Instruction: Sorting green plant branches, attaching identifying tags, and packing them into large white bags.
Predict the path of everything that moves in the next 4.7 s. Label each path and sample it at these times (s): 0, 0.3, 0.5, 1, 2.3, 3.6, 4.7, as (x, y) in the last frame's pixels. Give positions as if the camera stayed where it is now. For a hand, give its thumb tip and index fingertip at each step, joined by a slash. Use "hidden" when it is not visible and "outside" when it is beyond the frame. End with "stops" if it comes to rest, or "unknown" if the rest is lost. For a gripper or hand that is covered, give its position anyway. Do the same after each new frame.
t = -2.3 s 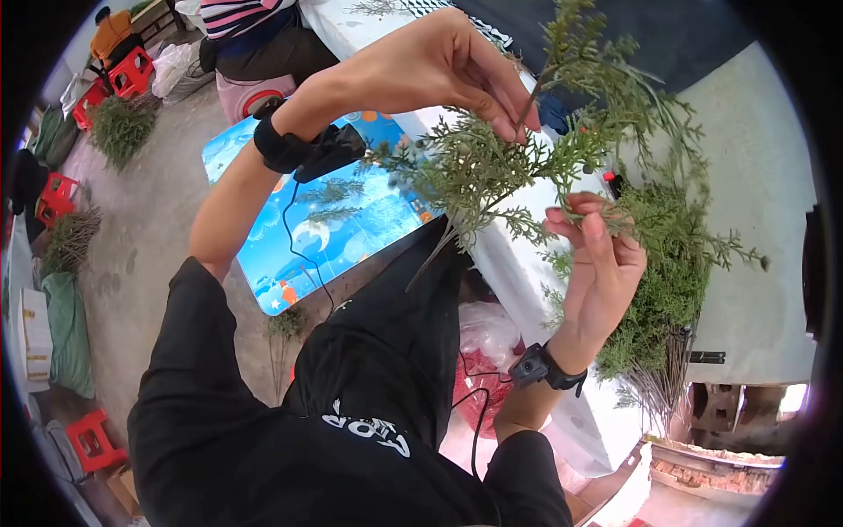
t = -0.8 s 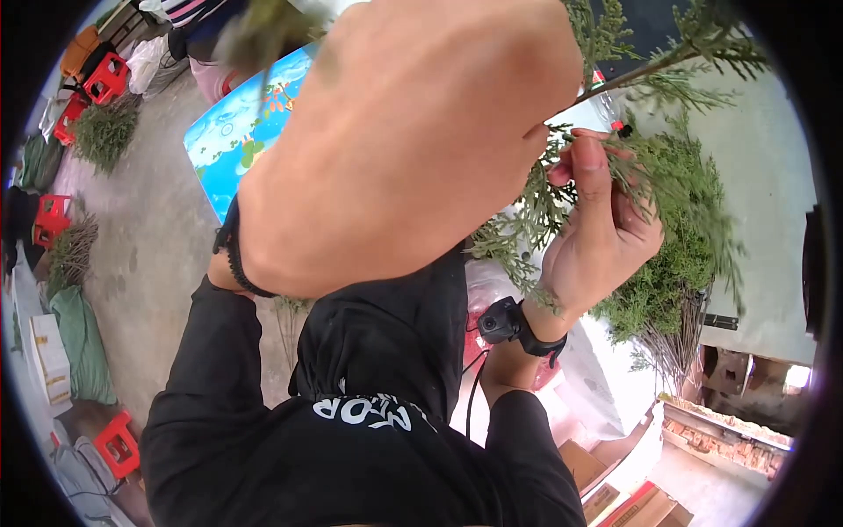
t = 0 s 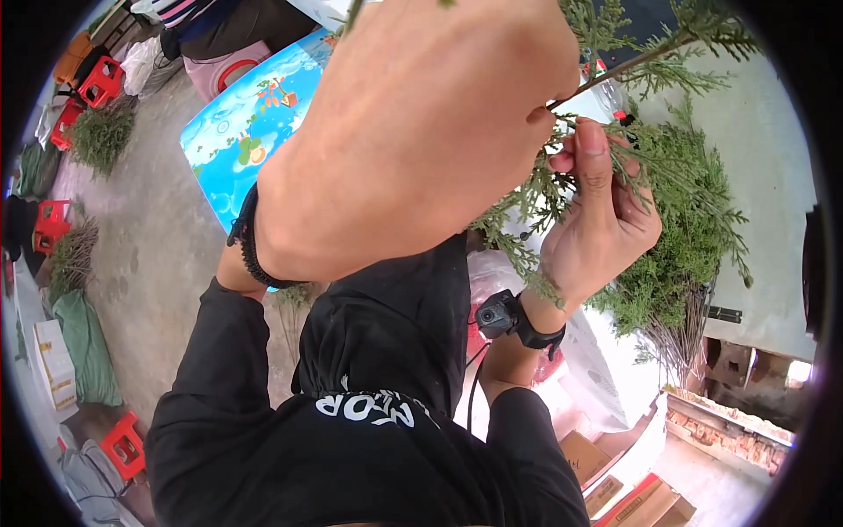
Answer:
forked green cypress branch with black tag: (547, 119) (550, 115) (562, 110) (551, 125) (530, 121) (172, 228) (177, 255)
small green cypress sprig: (659, 178) (657, 173) (657, 171) (654, 175) (611, 180) hidden (409, 159)
left hand: (517, 121)/(541, 117) (517, 118)/(542, 116) (516, 112)/(545, 113) (496, 110)/(528, 117) (520, 85)/(541, 79) (116, 203)/(129, 182) (124, 250)/(131, 236)
right hand: (583, 127)/(586, 120) (578, 122)/(583, 114) (582, 121)/(580, 116) (576, 125)/(575, 118) (557, 122)/(556, 114) (361, 144)/(362, 129) (414, 159)/(421, 151)

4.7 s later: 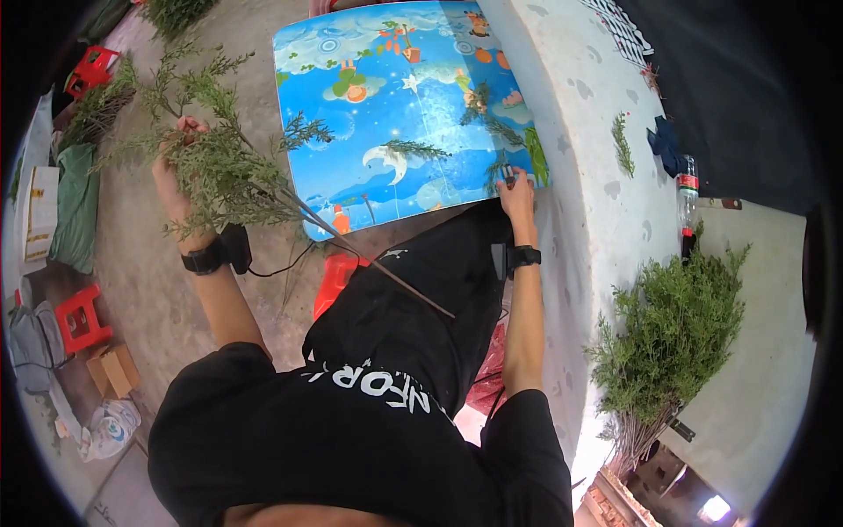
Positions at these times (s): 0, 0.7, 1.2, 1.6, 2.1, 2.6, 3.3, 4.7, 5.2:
forked green cypress branch with black tag: (234, 165) (224, 165) (259, 150) (489, 122) (692, 297) (677, 300) (660, 282) (665, 259) (676, 281)
small green cypress sprig: (498, 171) (448, 174) (500, 175) (596, 295) hidden hidden (612, 359) (623, 369) (663, 433)
left hand: (172, 134)/(187, 121) (162, 138)/(180, 123) (199, 102)/(224, 92) (498, 13)/(525, 27) (773, 280)/(762, 257) unknown
right hand: (504, 174)/(512, 169) (442, 164)/(465, 154) (494, 165)/(501, 165) (615, 249)/(621, 244) (634, 372)/(652, 346) (630, 330)/(635, 315) (613, 331)/(614, 322) (624, 367)/(627, 358) (670, 413)/(670, 397)

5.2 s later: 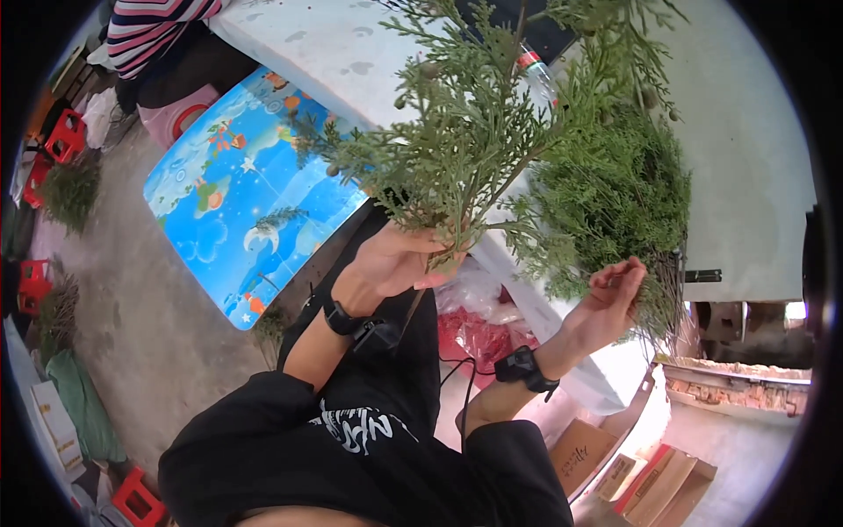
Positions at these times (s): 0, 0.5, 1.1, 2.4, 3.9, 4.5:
forked green cypress branch with black tag: (494, 145) (540, 173) (543, 170) (539, 159) (531, 191) (540, 172)
small green cypress sprig: (648, 300) (642, 258) hidden hidden (626, 366) (640, 371)
left hand: (436, 240)/(465, 222) (465, 235)/(454, 217) (465, 246)/(452, 216) (438, 238)/(419, 219) (441, 254)/(455, 227) (431, 252)/(440, 217)
right hand: (638, 274)/(627, 258) (605, 215)/(605, 193) (589, 203)/(585, 184) (675, 276)/(657, 238) (613, 334)/(627, 255) (645, 370)/(647, 300)

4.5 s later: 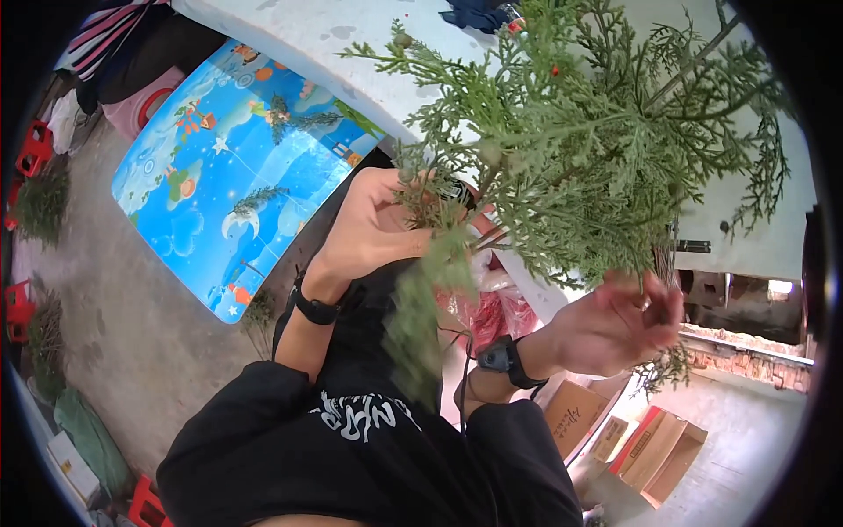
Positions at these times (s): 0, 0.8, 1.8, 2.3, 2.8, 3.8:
forked green cypress branch with black tag: (566, 152) (523, 162) (544, 144) (478, 112) (403, 117) (495, 129)
small green cypress sprig: (661, 358) hidden hidden hidden (576, 231) (568, 276)
left hand: (446, 237)/(455, 198) (448, 221)/(440, 172) (399, 234)/(414, 162) (437, 227)/(432, 174) (385, 188)/(375, 159) (450, 197)/(443, 155)
right hand: (665, 357)/(669, 291) (609, 229)/(583, 184) (598, 232)/(570, 200) (550, 217)/(514, 178) (557, 213)/(517, 174) (504, 203)/(519, 176)

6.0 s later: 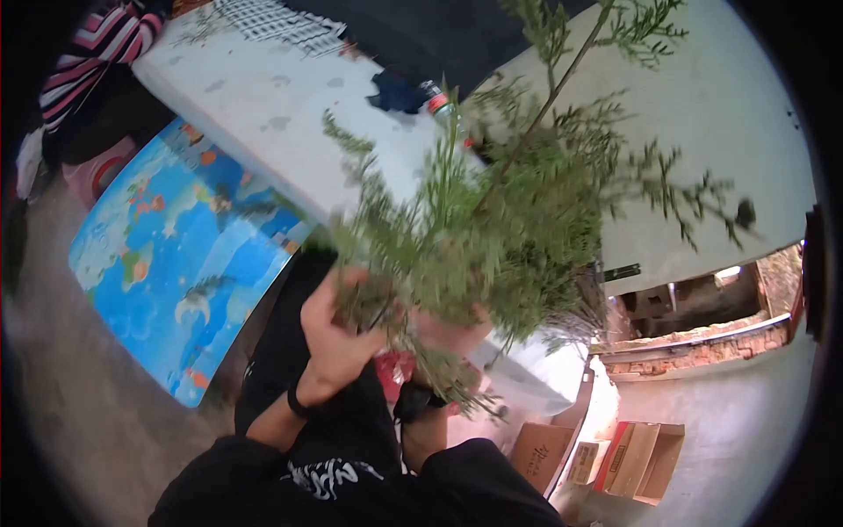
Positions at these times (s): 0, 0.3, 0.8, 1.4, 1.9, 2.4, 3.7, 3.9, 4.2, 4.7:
forked green cypress branch with black tag: (474, 224) (453, 229) (475, 246) (485, 250) (481, 196) (470, 191) (587, 201) (443, 129) (191, 143) (142, 257)
small green cypress sprig: hidden hidden hidden hidden hidden hidden hidden hidden (455, 306) (393, 264)
left hand: (404, 311)/(376, 270) (386, 294)/(371, 237) (386, 307)/(372, 255) (406, 354)/(383, 251) (397, 329)/(382, 249) (399, 344)/(395, 314) (357, 411)/(380, 397) (276, 390)/(310, 398) (207, 377)/(233, 380) (154, 385)/(174, 387)
right hand: (486, 292)/(474, 256) (489, 287)/(496, 259) (501, 315)/(507, 289) (491, 318)/(484, 280) (443, 246)/(453, 223) (507, 212)/(491, 165) (699, 326)/(699, 253) (634, 321)/(624, 287) (499, 296)/(484, 285) (366, 274)/(361, 266)

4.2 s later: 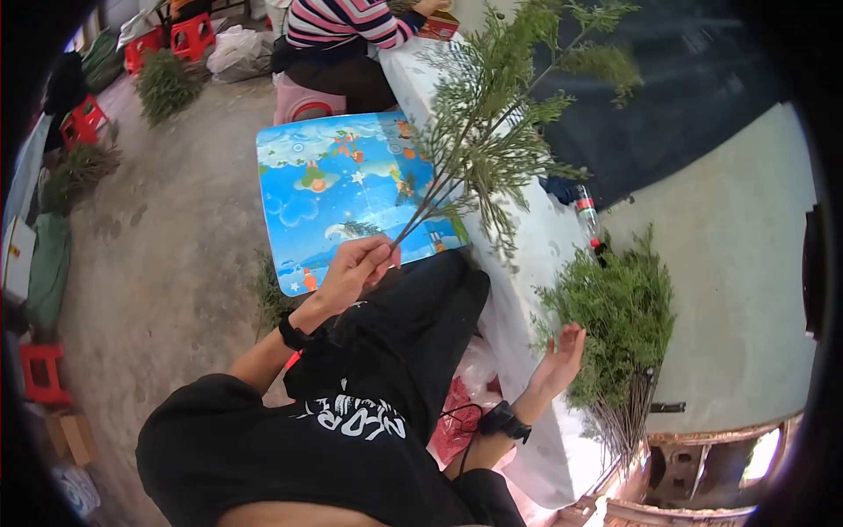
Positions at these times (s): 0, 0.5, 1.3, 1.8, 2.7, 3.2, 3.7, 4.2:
forked green cypress branch with black tag: (481, 125) (359, 167) (259, 284) (261, 302) stops
small green cypress sprig: (551, 332) (520, 289) (493, 304) (551, 352) (621, 414) (626, 424) (688, 474) (784, 397)
long-stemmed cypress branch with black tag: hidden hidden hidden hidden (608, 378) (614, 381) (687, 436) (758, 365)
left hand: (387, 246)/(396, 266) (293, 247)/(304, 262) (246, 307)/(255, 307) (251, 319)/(240, 323) (360, 321)/(338, 314) (397, 324)/(375, 317) (559, 349)/(564, 339) (624, 378)/(640, 335)
right hand: (585, 335)/(576, 326) (498, 286)/(495, 282) (469, 311)/(469, 308) (497, 328)/(498, 324) (615, 403)/(620, 403) (618, 412)/(623, 410) (691, 448)/(695, 450) (785, 378)/(791, 365)

